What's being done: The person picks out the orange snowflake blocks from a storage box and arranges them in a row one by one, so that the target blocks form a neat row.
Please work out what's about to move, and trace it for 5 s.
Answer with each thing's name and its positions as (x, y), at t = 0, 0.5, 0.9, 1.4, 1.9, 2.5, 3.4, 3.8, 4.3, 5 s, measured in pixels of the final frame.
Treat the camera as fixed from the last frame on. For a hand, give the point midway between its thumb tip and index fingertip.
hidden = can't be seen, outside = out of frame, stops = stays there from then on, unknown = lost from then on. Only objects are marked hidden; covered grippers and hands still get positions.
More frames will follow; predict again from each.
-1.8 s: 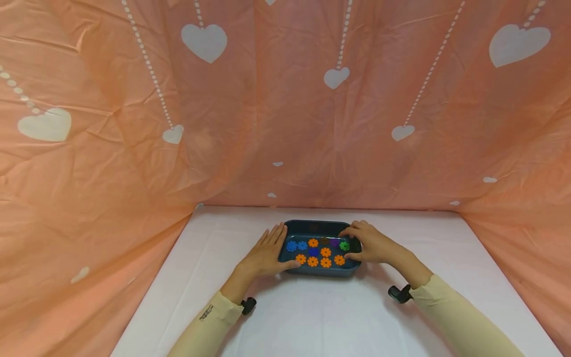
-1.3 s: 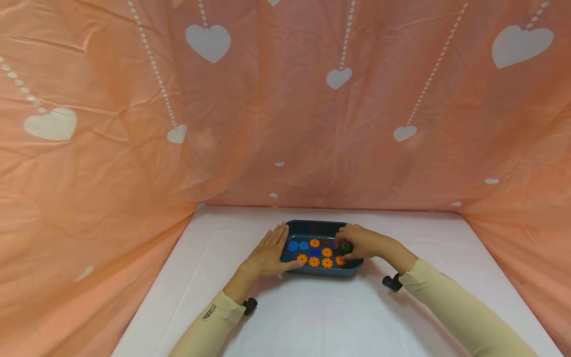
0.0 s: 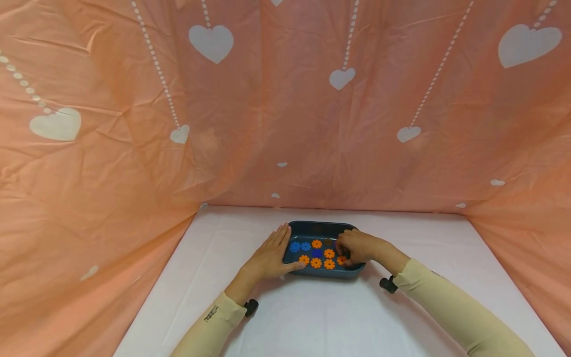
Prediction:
orange snowflake block: (342, 261) (340, 256) (345, 247) (361, 241) (375, 243) (378, 249) stops
right hand: (339, 262) (338, 258) (344, 250) (361, 243) (374, 246) (377, 252) (376, 248) (360, 238) (339, 241) (328, 252)

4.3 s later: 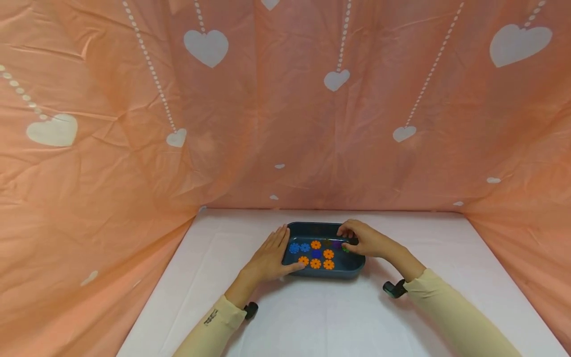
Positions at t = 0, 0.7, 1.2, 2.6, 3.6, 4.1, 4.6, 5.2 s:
orange snowflake block: (328, 254) (328, 254) (329, 255) (326, 250) (349, 237) (367, 239) (381, 245) (388, 250)
right hand: (337, 242) (327, 253) (326, 257) (323, 251) (347, 240) (365, 241) (382, 247) (387, 254)

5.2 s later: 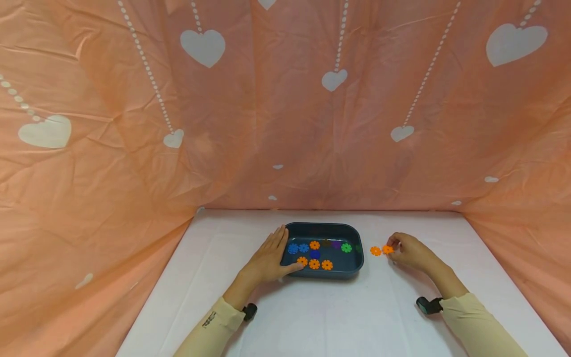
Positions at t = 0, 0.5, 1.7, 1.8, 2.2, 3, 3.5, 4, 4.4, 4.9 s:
right hand: (386, 254) (385, 254) (376, 240) (373, 238) (356, 235) (326, 241) (316, 243) stops

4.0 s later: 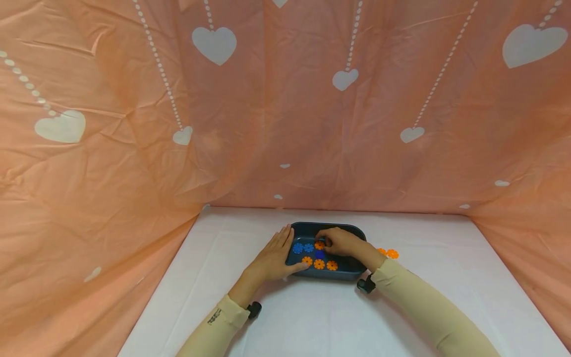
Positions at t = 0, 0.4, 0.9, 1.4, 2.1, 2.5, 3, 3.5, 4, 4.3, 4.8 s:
orange snowflake block: (319, 246) (320, 245) (320, 246) (321, 245) (332, 239) (346, 238) (369, 238) (393, 241) (404, 249) (405, 252) (404, 254)
right hand: (316, 245) (316, 246) (318, 247) (319, 246) (331, 241) (344, 241) (368, 242) (390, 245) (401, 253) (405, 257) (404, 257)

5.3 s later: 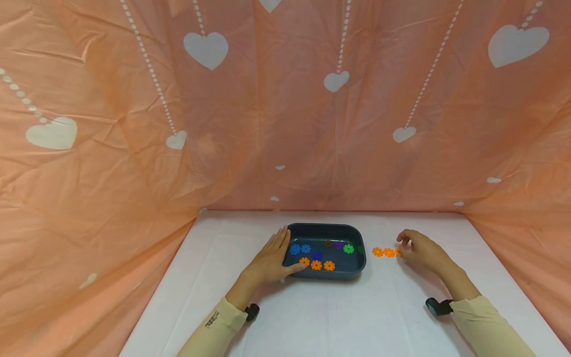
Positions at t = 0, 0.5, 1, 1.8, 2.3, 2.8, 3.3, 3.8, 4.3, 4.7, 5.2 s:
right hand: (395, 249) (370, 240) (345, 246) (328, 260) (326, 266) (326, 268) (327, 267) (328, 265) (326, 262) stops

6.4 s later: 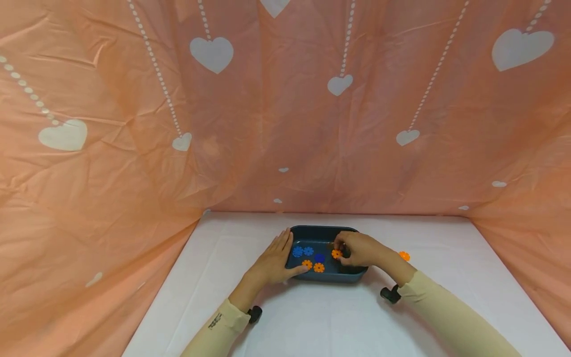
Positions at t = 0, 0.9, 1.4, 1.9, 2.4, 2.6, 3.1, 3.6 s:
orange snowflake block: (336, 254) (371, 241) (397, 244) (413, 251) (415, 254) (415, 254) hidden hidden
right hand: (334, 256) (371, 245) (395, 249) (411, 256) (415, 258) (415, 257) (405, 250) (365, 244)

